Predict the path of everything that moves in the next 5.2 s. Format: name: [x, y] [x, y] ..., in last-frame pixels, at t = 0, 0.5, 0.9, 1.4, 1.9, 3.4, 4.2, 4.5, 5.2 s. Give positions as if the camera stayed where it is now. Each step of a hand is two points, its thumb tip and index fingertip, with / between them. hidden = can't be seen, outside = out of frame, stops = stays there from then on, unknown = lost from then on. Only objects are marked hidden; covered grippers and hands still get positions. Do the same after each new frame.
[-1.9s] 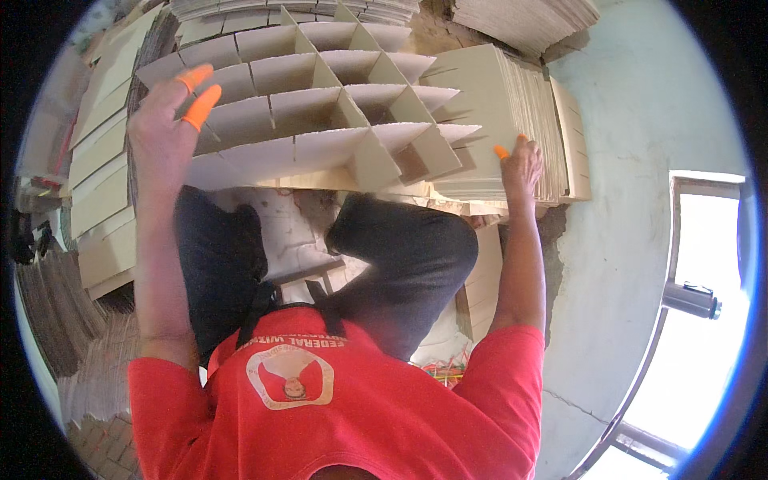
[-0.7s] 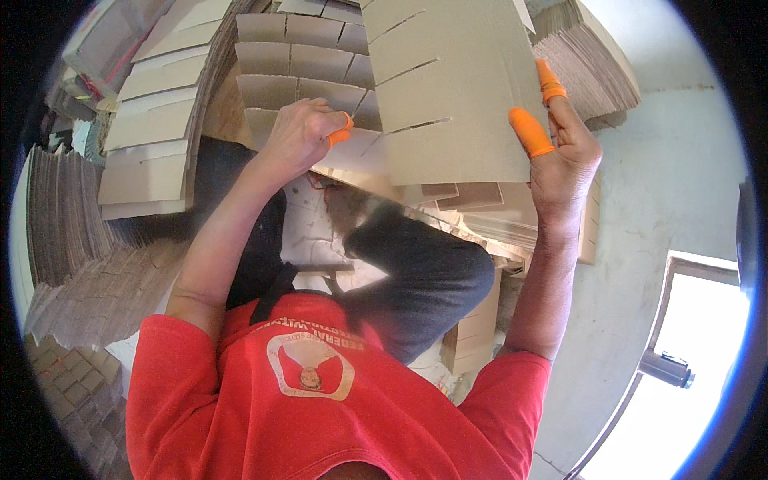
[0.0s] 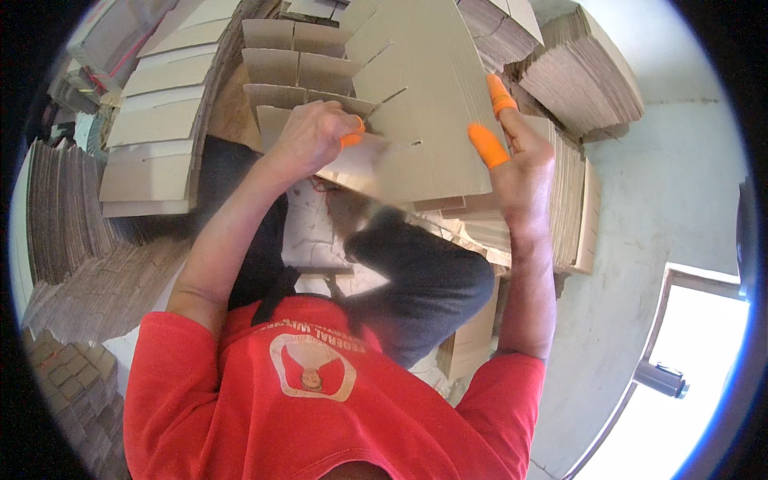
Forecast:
cardboard divider grid: [324, 84] [340, 84] [355, 89] [373, 103] [391, 111] [351, 94] [384, 125] [386, 122] [387, 104]
short slotted cardboard sheet: [420, 102] [399, 105] [395, 111] [396, 110] [380, 109] [375, 63] hidden hidden hidden
short slotted cardboard sheet: hidden [526, 173] [526, 173] [526, 173] [526, 173] [493, 89] [336, 92] [331, 89] [327, 76]
left hand: [350, 131]/[354, 130] [354, 133]/[355, 123] [353, 134]/[355, 126] [352, 134]/[353, 126] [335, 133]/[332, 122] [303, 127]/[306, 114] [318, 123]/[314, 115] stops
right hand: [474, 131]/[493, 85] [426, 128]/[431, 73] [427, 121]/[425, 78] [419, 122]/[414, 64] [398, 160]/[403, 94] [574, 130]/[610, 96] [379, 94]/[384, 54] [359, 102]/[361, 62] [357, 120]/[365, 59]

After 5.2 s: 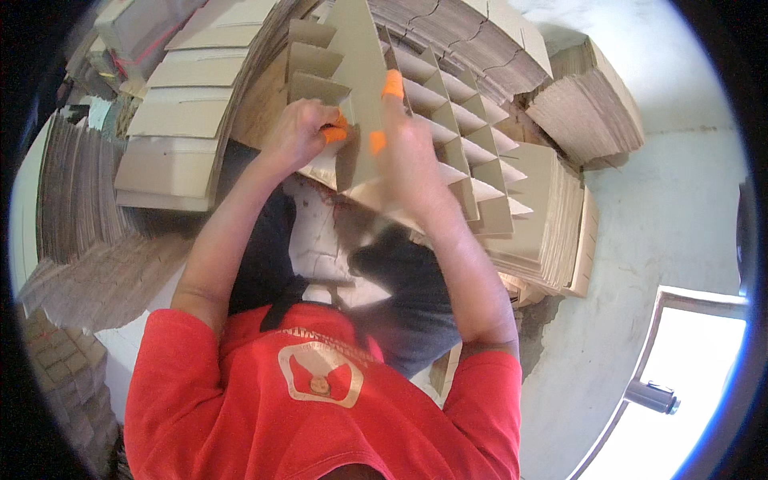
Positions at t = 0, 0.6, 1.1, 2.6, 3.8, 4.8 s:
cardboard divider grid: [408, 126] [405, 119] [398, 126] [427, 137] hidden hidden
short slotted cardboard sheet: hidden [409, 107] [407, 115] [399, 137] hidden hidden
short slotted cardboard sheet: [362, 96] [351, 99] [350, 110] [382, 123] hidden hidden
short slotted cardboard sheet: [530, 202] [530, 202] [530, 202] [530, 202] [516, 206] [622, 187]
long slotted cardboard strip: hidden hidden hidden hidden outside [491, 4]
left hand: [339, 135]/[339, 126] [336, 131]/[337, 125] [327, 140]/[334, 137] [338, 121]/[389, 78] unknown
right hand: [382, 139]/[394, 83] [361, 153]/[367, 105] [358, 170]/[361, 139] [480, 172]/[491, 166] [535, 243]/[549, 246] [582, 216]/[581, 213]

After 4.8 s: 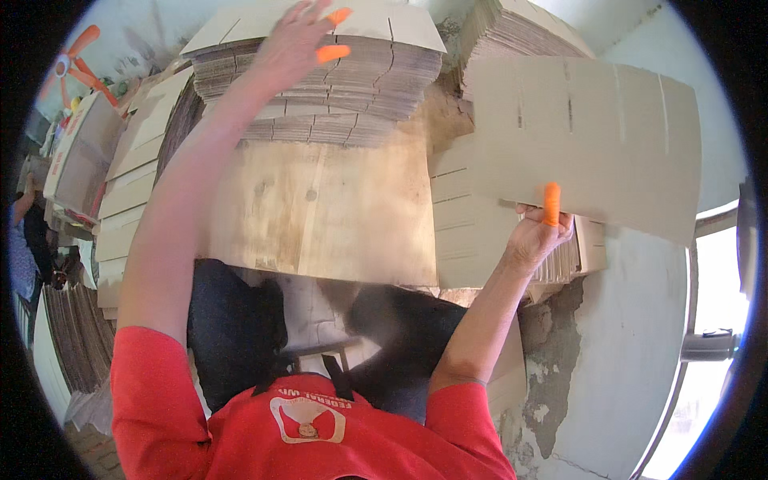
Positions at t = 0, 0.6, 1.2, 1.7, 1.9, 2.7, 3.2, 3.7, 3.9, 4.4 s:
short slotted cardboard sheet: [582, 138] [499, 113] [515, 110] [509, 116] [497, 105] [498, 109] [506, 112] [505, 106] [492, 113] [466, 118]
long slotted cardboard strip: [318, 22] [318, 28] [294, 79] [317, 150] [337, 178] [331, 174] [335, 177] [341, 204] [329, 215] hidden
long slotted cardboard strip: hidden hidden hidden [327, 33] [296, 27] [276, 52] [293, 66] [316, 89] [303, 124] [338, 175]
left hand: [328, 45]/[333, 14] [342, 24]/[348, 15] [355, 107]/[365, 92] [394, 190]/[403, 151] [360, 49]/[364, 18] [355, 42]/[365, 28] [356, 72]/[358, 61] [366, 128]/[379, 108] [361, 156]/[372, 135] [360, 39]/[354, 21]
right hand: [548, 197]/[546, 194] [493, 176]/[485, 175] [466, 172]/[464, 169] [454, 175]/[451, 169] [439, 175]/[441, 168] [445, 184]/[438, 168] [437, 194]/[438, 172] [437, 187]/[439, 182] [455, 173]/[455, 175] [445, 182]/[441, 192]

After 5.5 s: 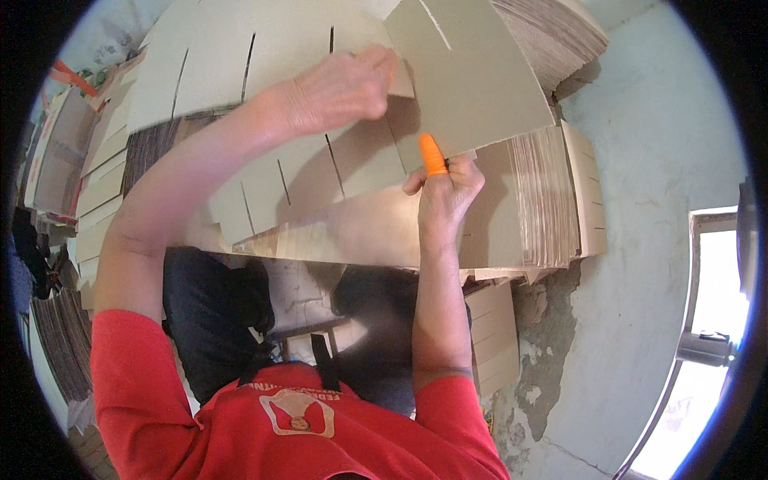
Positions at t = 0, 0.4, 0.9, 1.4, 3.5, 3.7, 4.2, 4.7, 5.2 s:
short slotted cardboard sheet: [468, 82] [440, 88] [429, 85] [443, 88] [395, 160] [393, 160] [393, 174] hidden hidden
long slotted cardboard strip: hidden hidden hidden hidden [269, 119] [272, 113] [254, 120] [226, 133] [207, 140]
long slotted cardboard strip: [312, 174] hidden hidden hidden [270, 160] [277, 148] [265, 163] [230, 172] [215, 180]
long slotted cardboard strip: [276, 54] [278, 144] [305, 148] [310, 146] [287, 204] [290, 197] [283, 205] [269, 203] [275, 208]
long slotted cardboard strip: hidden [258, 5] [231, 14] [247, 24] [315, 254] [320, 242] [310, 247] [298, 245] [287, 256]
short slotted cardboard sheet: [486, 216] [486, 216] [486, 216] [486, 216] [486, 216] [486, 216] [527, 200] [353, 281] [297, 277]
left hand: [357, 89]/[359, 78] [373, 188]/[378, 156] [331, 0]/outside [351, 14]/outside [194, 165]/[193, 158] [190, 162]/[195, 144] [250, 265]/[250, 247] [266, 246]/[254, 237] [268, 232]/[263, 216]
right hand: [430, 161]/[425, 163] [424, 166]/[426, 162] [423, 167]/[428, 181] [436, 156]/[433, 174] [454, 213]/[460, 174] [506, 210]/[526, 193] [549, 202]/[567, 199] [529, 152]/[547, 93] [468, 160]/[474, 88]

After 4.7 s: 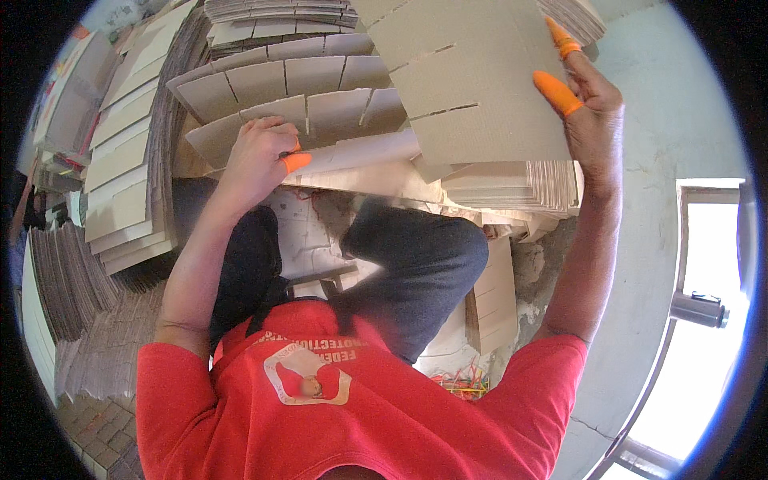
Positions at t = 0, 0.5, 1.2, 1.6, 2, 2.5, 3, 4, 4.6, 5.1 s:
long slotted cardboard strip: [282, 52] [264, 55] [224, 75] [217, 72] [220, 65] [215, 73] [212, 63] [211, 73] stops
long slotted cardboard strip: [288, 79] [277, 81] [283, 95] [279, 91] [281, 85] [279, 78] [281, 79] [283, 84] [287, 87] [280, 92]
long slotted cardboard strip: [312, 116] [319, 120] [293, 131] [292, 131] [293, 125] [290, 122] [291, 123] [292, 128] [299, 132] [293, 136]
long slotted cardboard strip: [336, 156] [327, 163] [314, 168] [316, 171] [317, 165] [313, 165] [313, 164] [309, 166] [316, 179] [312, 180]
short slotted cardboard sheet: [468, 72] [424, 77] [396, 76] [366, 70] [351, 68] [361, 72] [366, 71] [358, 75] [375, 85] [373, 85]
left hand: [305, 156]/[292, 148] [311, 140]/[305, 128] [302, 69]/[293, 68] [291, 44]/[290, 35] [289, 45]/[290, 36] [281, 47]/[279, 42] [276, 44]/[275, 40] [279, 52]/[283, 41] [278, 57]/[284, 40] [283, 49]/[286, 36]
right hand: [538, 80]/[550, 43] [492, 87]/[497, 35] [468, 93]/[474, 47] [439, 102]/[434, 59] [423, 114]/[407, 66] [424, 108]/[408, 65] [423, 104]/[408, 67] [396, 75]/[392, 56] [401, 67]/[387, 41] [398, 67]/[387, 41]

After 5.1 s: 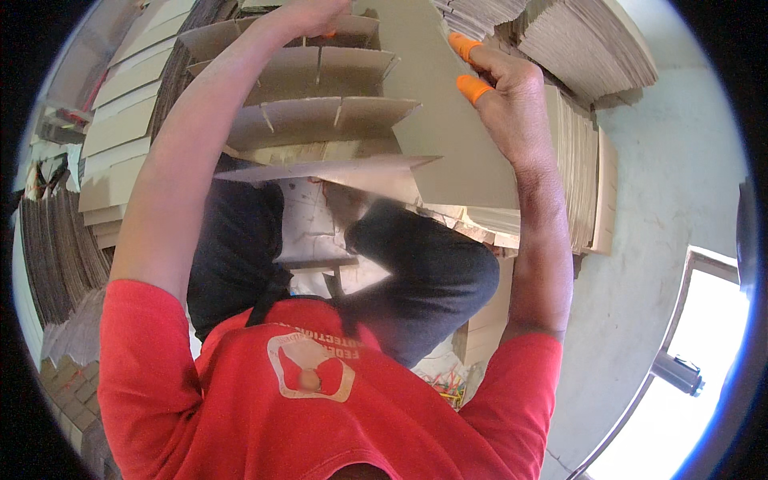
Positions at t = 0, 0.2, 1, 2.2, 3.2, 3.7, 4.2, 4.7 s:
short slotted cardboard sheet: hidden hidden [459, 68] [438, 62] [468, 91] [476, 120] [473, 115] [478, 134]
long slotted cardboard strip: [234, 32] [234, 30] [284, 34] [293, 77] [319, 54] [348, 40] [336, 32] [330, 31]
long slotted cardboard strip: [312, 70] [313, 63] [350, 80] [306, 143] [332, 115] [346, 79] [338, 72] [328, 69]
long slotted cardboard strip: [318, 120] [319, 107] [327, 119] [313, 168] [325, 158] [344, 120] [339, 113] [326, 113]
long slotted cardboard strip: [330, 170] [331, 157] [333, 164] [334, 219] [340, 204] [354, 168] [348, 161] [309, 157]
short slotted cardboard sheet: [442, 108] [427, 107] [407, 105] [399, 104] [405, 114] [414, 104] [412, 102] [407, 80]
left hand: [323, 24]/[330, 11] [328, 26]/[332, 13] [352, 70]/[344, 59] [318, 119]/[326, 131] [325, 108]/[314, 110] [232, 89]/[247, 69] [237, 71]/[240, 37] [492, 132]/[500, 78]
right hand: [457, 79]/[451, 47] [449, 88]/[441, 55] [427, 100]/[428, 89] [402, 101]/[400, 70] [420, 96]/[414, 69] [540, 148]/[560, 134] [542, 185]/[559, 179] [569, 185]/[572, 193]

